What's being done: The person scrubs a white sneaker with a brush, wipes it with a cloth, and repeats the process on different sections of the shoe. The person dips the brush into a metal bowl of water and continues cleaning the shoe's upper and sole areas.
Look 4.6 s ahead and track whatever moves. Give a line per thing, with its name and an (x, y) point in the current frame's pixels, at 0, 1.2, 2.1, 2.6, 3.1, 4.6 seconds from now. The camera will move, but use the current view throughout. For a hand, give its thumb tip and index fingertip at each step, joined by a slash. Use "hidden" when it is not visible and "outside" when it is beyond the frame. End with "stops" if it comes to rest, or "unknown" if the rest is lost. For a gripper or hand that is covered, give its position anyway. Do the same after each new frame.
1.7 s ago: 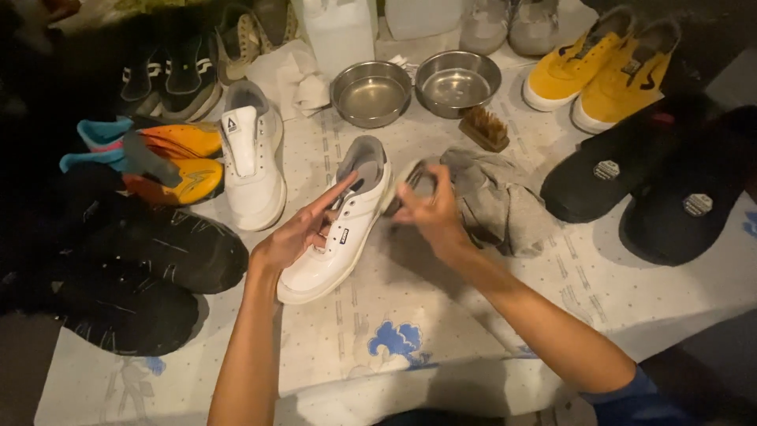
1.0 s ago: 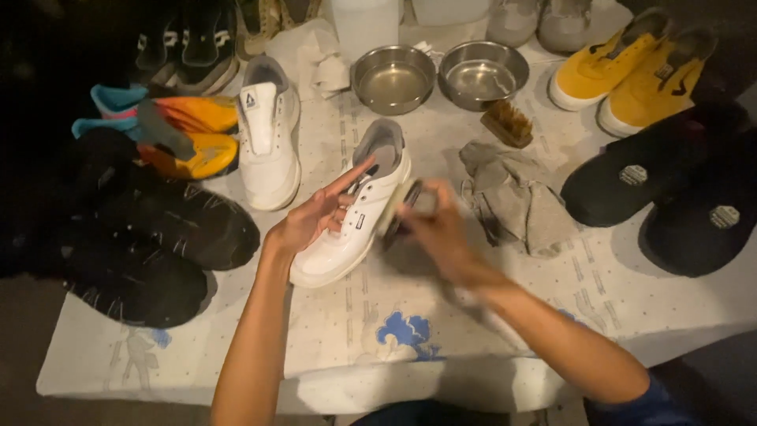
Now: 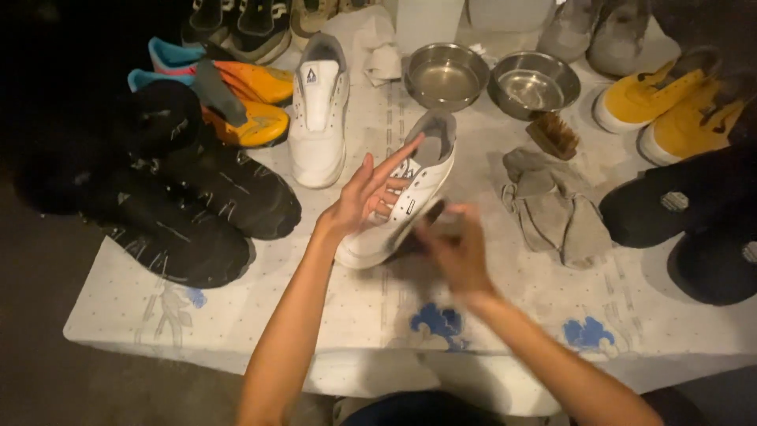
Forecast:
black brush with white bristles: (422, 225) (422, 219) (422, 214) (422, 203) (419, 203) (416, 195)
right hand: (409, 224)/(439, 210) (404, 227)/(421, 191) (406, 222)/(421, 181) (414, 223)/(413, 183) (416, 216)/(405, 189) (415, 214)/(396, 191)

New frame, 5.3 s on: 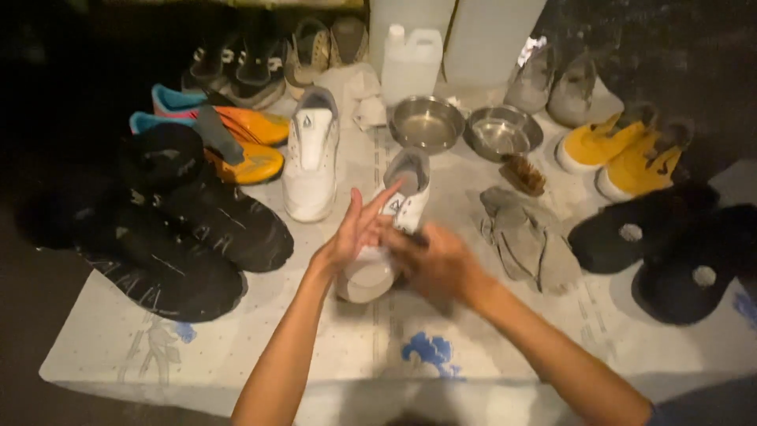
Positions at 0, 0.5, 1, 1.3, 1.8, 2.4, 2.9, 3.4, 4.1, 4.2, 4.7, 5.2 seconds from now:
black brush with white bristles: (407, 239) (413, 248) (458, 232) (440, 242) (441, 216) (500, 242) stops
gray cloth: (526, 238) (526, 238) (526, 238) (526, 238) (526, 238) (528, 226) (519, 214) (445, 182) (422, 195) (420, 192) (472, 218) (448, 276)
left hand: (353, 191)/(398, 187) (345, 187)/(396, 183) (353, 184)/(402, 179) (380, 188)/(399, 184) (351, 191)/(371, 157) (378, 205)/(400, 177) (397, 210)/(410, 176) (397, 153)/(413, 134) (399, 152)/(389, 136) (397, 154)/(389, 137) (391, 151)/(391, 135) (386, 153)/(392, 136)
right hand: (394, 262)/(384, 236) (399, 270)/(383, 249) (448, 245)/(438, 216) (432, 262)/(422, 236) (467, 209)/(467, 199) (488, 230)/(491, 228) (529, 213)/(535, 200) (444, 155)/(442, 139) (425, 166)/(420, 170) (421, 182)/(419, 183) (485, 188)/(474, 196) (449, 278)/(427, 264)

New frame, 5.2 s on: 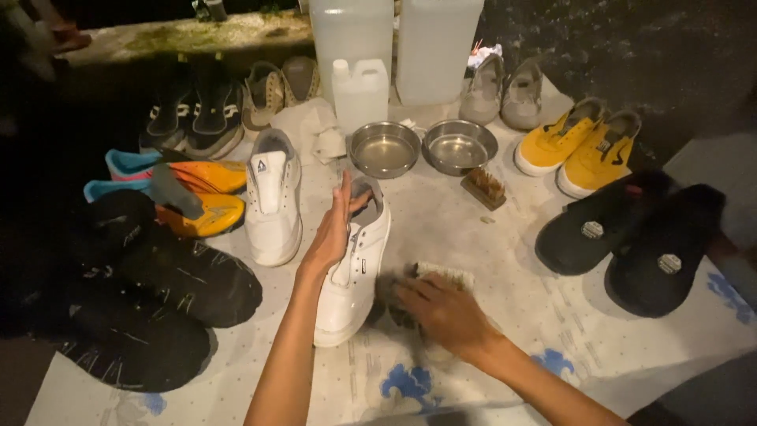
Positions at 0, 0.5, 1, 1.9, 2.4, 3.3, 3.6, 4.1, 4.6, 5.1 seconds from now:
gray cloth: (414, 302) (449, 223) (391, 230) (409, 247) (379, 294) (363, 281) (401, 315) (352, 304) (370, 323) (380, 368)
left hand: (336, 189)/(345, 169) (334, 187)/(347, 171) (330, 185)/(340, 169) (368, 202)/(368, 175) (349, 205)/(359, 174) (338, 229)/(335, 184) (323, 229)/(337, 188) (318, 226)/(337, 188) (299, 222)/(321, 185) (288, 221)/(326, 187)
right hand: (424, 300)/(399, 290) (446, 196)/(440, 195) (386, 186)/(382, 187) (408, 189)/(402, 179) (374, 294)/(376, 302) (352, 293)/(344, 264) (391, 289)/(382, 254) (353, 307)/(341, 281) (370, 303)/(357, 268) (380, 364)/(360, 343)

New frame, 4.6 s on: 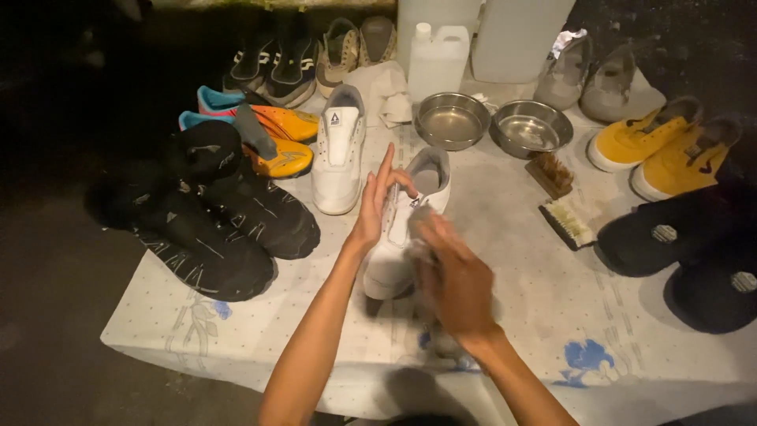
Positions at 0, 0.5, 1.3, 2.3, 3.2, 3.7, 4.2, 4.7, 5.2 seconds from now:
white sneaker: (405, 222) (407, 224) (408, 223) (408, 220) (414, 224) (415, 223) (415, 222) (428, 230) (429, 231)
gray cloth: (432, 272) (436, 317) (406, 286) (454, 297) (421, 302) (491, 318) (452, 312) (522, 332) (568, 329)
left hand: (370, 174)/(392, 144) (359, 172)/(396, 147) (354, 173)/(398, 151) (366, 181)/(394, 156) (379, 185)/(410, 164) (411, 195)/(424, 172) (412, 195)/(421, 173) (436, 205)/(431, 182) (428, 263)/(442, 197)
right hand: (424, 261)/(419, 225) (425, 317)/(409, 295) (393, 278)/(372, 261) (448, 269)/(433, 254) (406, 310)/(370, 286) (450, 328)/(431, 312) (399, 311)/(387, 289) (487, 336)/(477, 307) (573, 295)/(571, 287)

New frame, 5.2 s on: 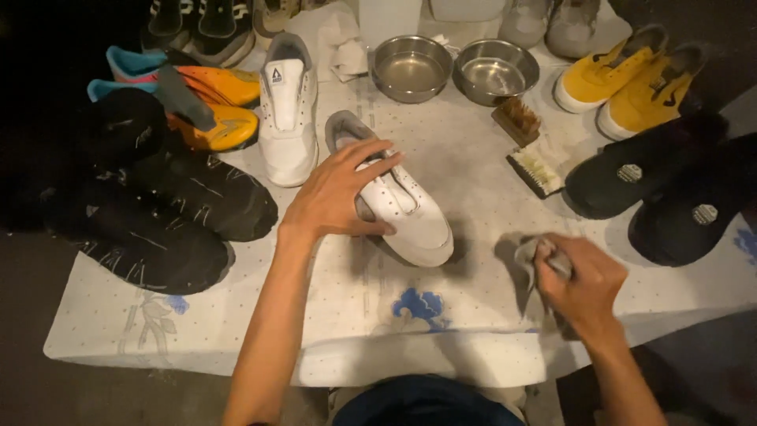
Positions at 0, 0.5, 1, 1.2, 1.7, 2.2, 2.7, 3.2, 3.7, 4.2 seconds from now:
white sneaker: (394, 195) (401, 196) (374, 201) (373, 195) (371, 193) (375, 186) stops
black brush with white bristles: (535, 170) (539, 165) (531, 159) (540, 149) (524, 132) (515, 55) (494, 73) (513, 19) (520, 16) (510, 49)
gray cloth: (541, 278) (548, 250) stops
left hand: (395, 230)/(404, 156) (419, 226)/(414, 147) (400, 189)/(361, 128) (397, 175)/(356, 127) (382, 151)/(347, 123) (382, 187)/(389, 158) (389, 181)/(392, 157) (386, 183)/(390, 150) (387, 185)/(388, 153) (385, 173)/(391, 156)
right hand: (544, 245)/(542, 238) (532, 191)/(564, 145) (525, 176)/(554, 131) (529, 162)/(560, 118) (527, 135)/(547, 112) (501, 53)/(515, 27) (488, 75)/(488, 61) (504, 31)/(500, 24) (518, 22)/(509, 5) (505, 54)/(497, 37)

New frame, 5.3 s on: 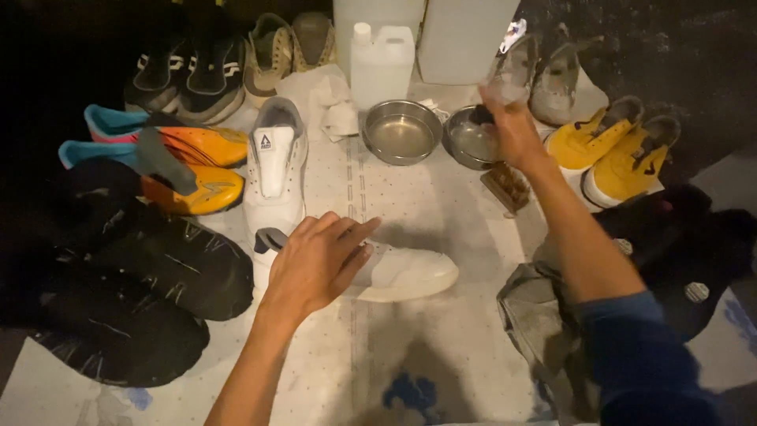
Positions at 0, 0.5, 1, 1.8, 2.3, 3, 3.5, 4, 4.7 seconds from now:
black brush with white bristles: (487, 121) (490, 114) (487, 113) (507, 106) (467, 156) (549, 55) (573, 49) (433, 236) (437, 282)
left hand: (367, 249)/(378, 220) (365, 251)/(377, 224) (366, 257)/(377, 226) (360, 250)/(377, 221) (357, 255)/(376, 225) (364, 256)/(374, 236) (369, 253)/(376, 221) (371, 270)/(384, 243) (373, 263)/(376, 242)
right hand: (490, 127)/(478, 85) (495, 124)/(484, 99) (488, 114)/(490, 86) (524, 101)/(514, 76) (463, 172)/(454, 147) (546, 69)/(557, 46) (572, 58)/(590, 29) (450, 252)/(430, 218) (407, 297)/(417, 273)

